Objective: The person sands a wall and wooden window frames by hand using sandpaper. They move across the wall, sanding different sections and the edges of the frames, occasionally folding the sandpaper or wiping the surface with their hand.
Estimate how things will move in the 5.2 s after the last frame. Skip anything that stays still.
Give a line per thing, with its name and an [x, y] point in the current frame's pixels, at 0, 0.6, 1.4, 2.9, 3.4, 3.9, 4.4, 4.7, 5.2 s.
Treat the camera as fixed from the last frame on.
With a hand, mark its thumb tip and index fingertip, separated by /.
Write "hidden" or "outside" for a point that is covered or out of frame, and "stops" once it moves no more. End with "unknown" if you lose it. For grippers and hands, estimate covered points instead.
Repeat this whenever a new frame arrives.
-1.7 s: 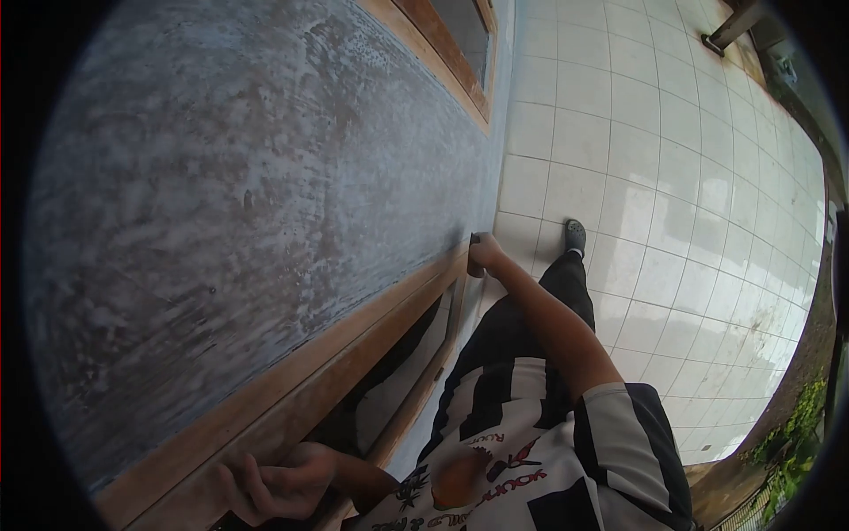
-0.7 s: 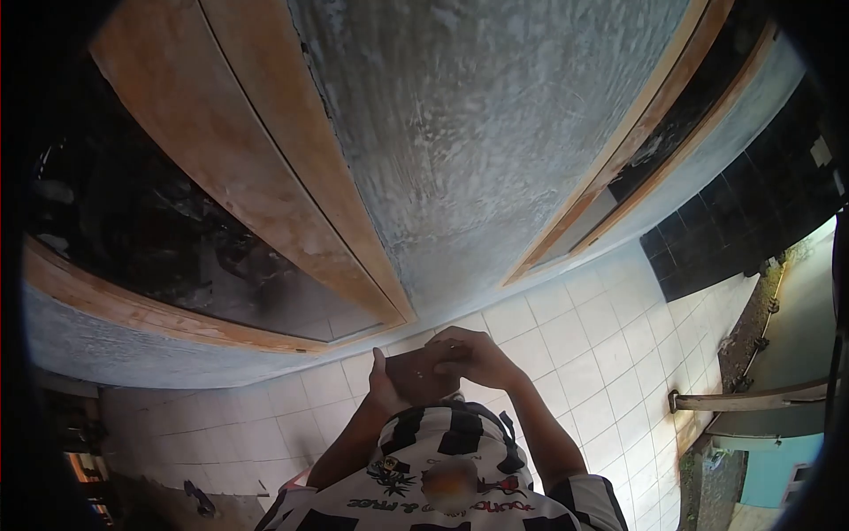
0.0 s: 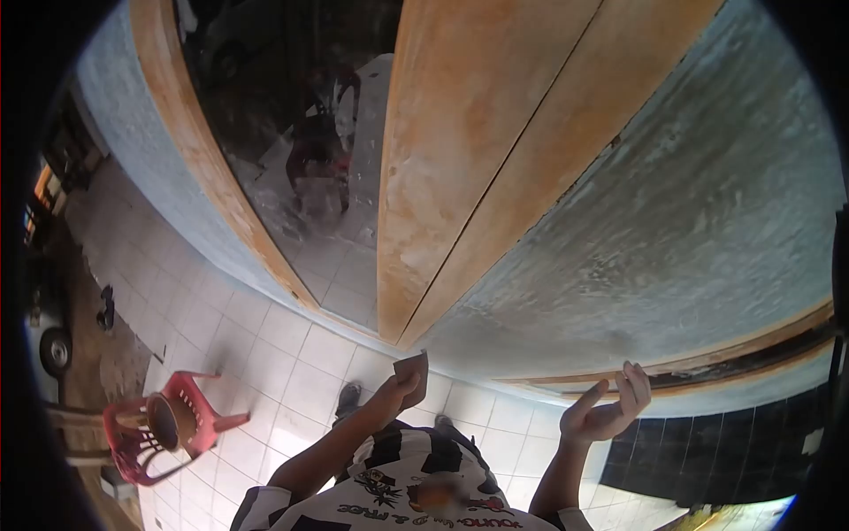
reddish-brown sandpaper sheet: [413, 376] [438, 332] [428, 343] hidden hidden [420, 356] [421, 356] [421, 356] [427, 352]
left hand: [420, 375]/[423, 372] [453, 332]/[450, 332] [427, 342]/[429, 341] unknown
right hand: [608, 381]/[618, 373] [625, 348]/[647, 339] [625, 313]/[663, 306] unknown

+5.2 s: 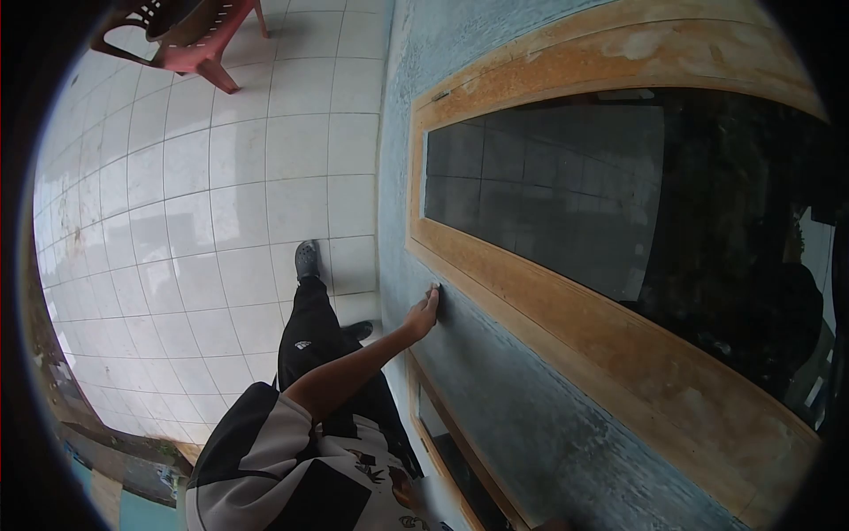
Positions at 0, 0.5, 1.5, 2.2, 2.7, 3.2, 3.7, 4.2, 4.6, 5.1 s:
reddish-brown sandpaper sheet: [432, 293] [467, 342] [515, 366] [553, 386] [560, 414] [564, 426] [592, 443] [587, 461] [582, 476] [550, 425]
left hand: [438, 290]/[434, 292] [471, 357]/[468, 327] [526, 390]/[517, 353] [557, 417]/[556, 367] [558, 441]/[569, 394] [560, 453]/[574, 407] [585, 473]/[602, 420] unknown
right hand: outside outside outside outside/[549, 526] outside outside outside outside outside outside

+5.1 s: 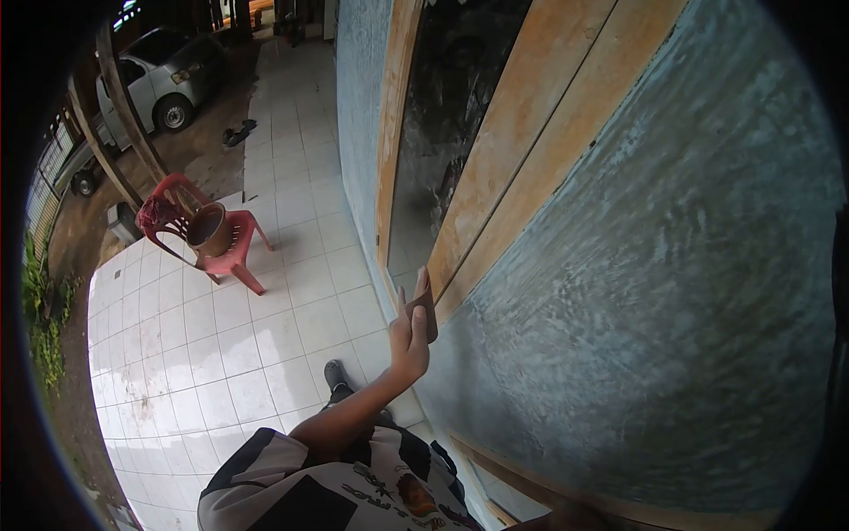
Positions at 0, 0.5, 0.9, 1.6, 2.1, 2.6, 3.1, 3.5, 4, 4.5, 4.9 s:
reddish-brown sandpaper sheet: [423, 313] [413, 323] [363, 326] [397, 353] [457, 383] [474, 332] [477, 355] [471, 349] [469, 344] [441, 370] [406, 332]
left hand: [418, 307]/[420, 283] [397, 281]/[427, 299] [365, 325]/[376, 324] [387, 355]/[394, 347] [431, 186]/[442, 185] [436, 189]/[447, 190] [427, 198]/[441, 201] [427, 195]/[439, 205] [428, 196]/[437, 208] [424, 197]/[439, 207] [375, 234]/[391, 236]
right hand: [655, 489]/[667, 491] [606, 530]/outside [368, 329]/[392, 318] [382, 353]/[403, 343] [464, 375]/[481, 380] [449, 328]/[487, 342] [449, 334]/[491, 359] [440, 318]/[476, 357] [441, 310]/[475, 344] [433, 379]/[444, 392] [393, 345]/[401, 350]

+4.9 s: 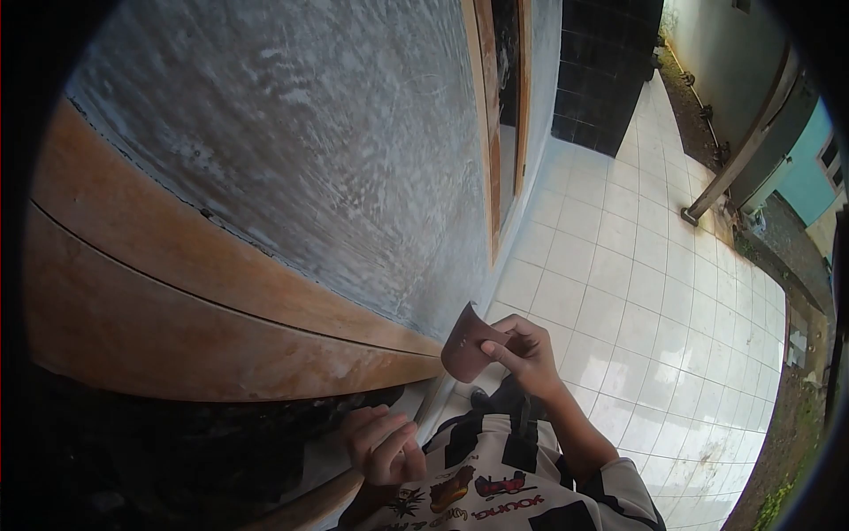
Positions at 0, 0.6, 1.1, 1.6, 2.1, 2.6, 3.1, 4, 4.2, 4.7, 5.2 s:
reddish-brown sandpaper sheet: [468, 345] [444, 369] [446, 377] [463, 379] [451, 353] [499, 230] [485, 187] [488, 184] [487, 188] stops
left hand: [418, 442]/[407, 426] [445, 390]/[438, 362] [444, 391]/[444, 369] [460, 396]/[426, 367] [444, 376]/[426, 353] [435, 329]/[416, 295] [305, 297]/[272, 313] [296, 362]/[281, 376] [299, 349]/[296, 366] [308, 354]/[318, 366] [307, 345]/[314, 362]
right hand: [489, 344]/[486, 335] [459, 383]/[453, 357] [462, 378]/[467, 361] [482, 380]/[489, 368] [467, 377]/[463, 356] [493, 248]/[490, 237] [483, 227]/[479, 182] [485, 221]/[478, 179] [484, 222]/[477, 182] stops

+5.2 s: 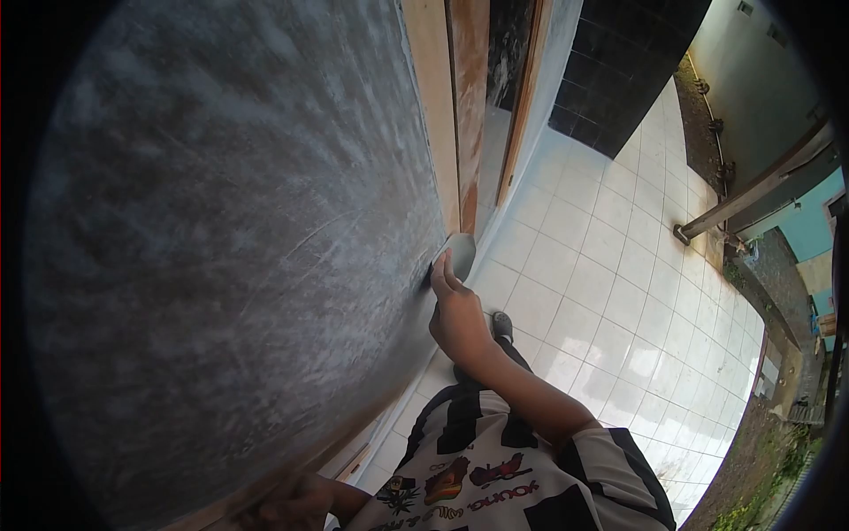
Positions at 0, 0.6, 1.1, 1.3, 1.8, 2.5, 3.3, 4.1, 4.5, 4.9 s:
reddish-brown sandpaper sheet: [455, 258] [465, 245] [466, 245] [465, 246] [456, 275] [502, 321] [429, 391] [471, 281] [450, 270] [453, 267]
left hand: [256, 515]/outside [256, 507]/[260, 491] [255, 500]/[241, 492] [252, 499]/[227, 502] [253, 505]/[253, 528] [262, 501]/[261, 511] [423, 426]/[371, 415] [362, 494]/[331, 501] [265, 521]/outside [270, 526]/outside
right hand: [446, 301]/[443, 251] [450, 293]/[453, 247] [451, 290]/[455, 247] [451, 286]/[454, 245] [472, 299]/[457, 266] [526, 341]/[517, 313] [473, 377]/[442, 376] [461, 302]/[459, 300] [447, 301]/[445, 255] [450, 302]/[444, 253]

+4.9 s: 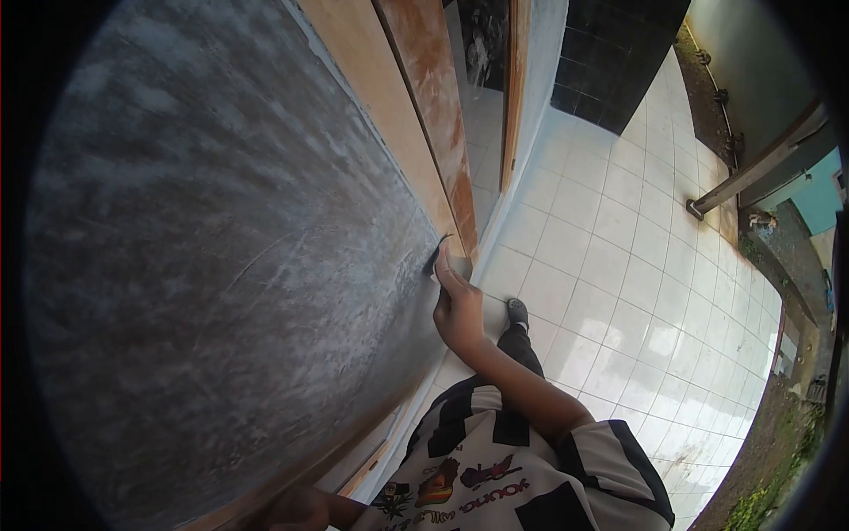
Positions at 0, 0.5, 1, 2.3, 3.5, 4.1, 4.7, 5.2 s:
reddish-brown sandpaper sheet: [450, 263] [446, 263] [441, 265] [445, 263] [439, 266] [436, 256] [477, 288] [591, 354]
left hand: outside outside outside [269, 524]/outside [279, 526]/outside [267, 518]/[252, 520] outside [556, 358]/[551, 339]
right hand: [450, 299]/[439, 249] [448, 300]/[436, 247] [445, 304]/[428, 247] [445, 296]/[429, 239] [441, 299]/[437, 241] [443, 294]/[438, 238] [481, 298]/[475, 289] [617, 362]/[603, 359]

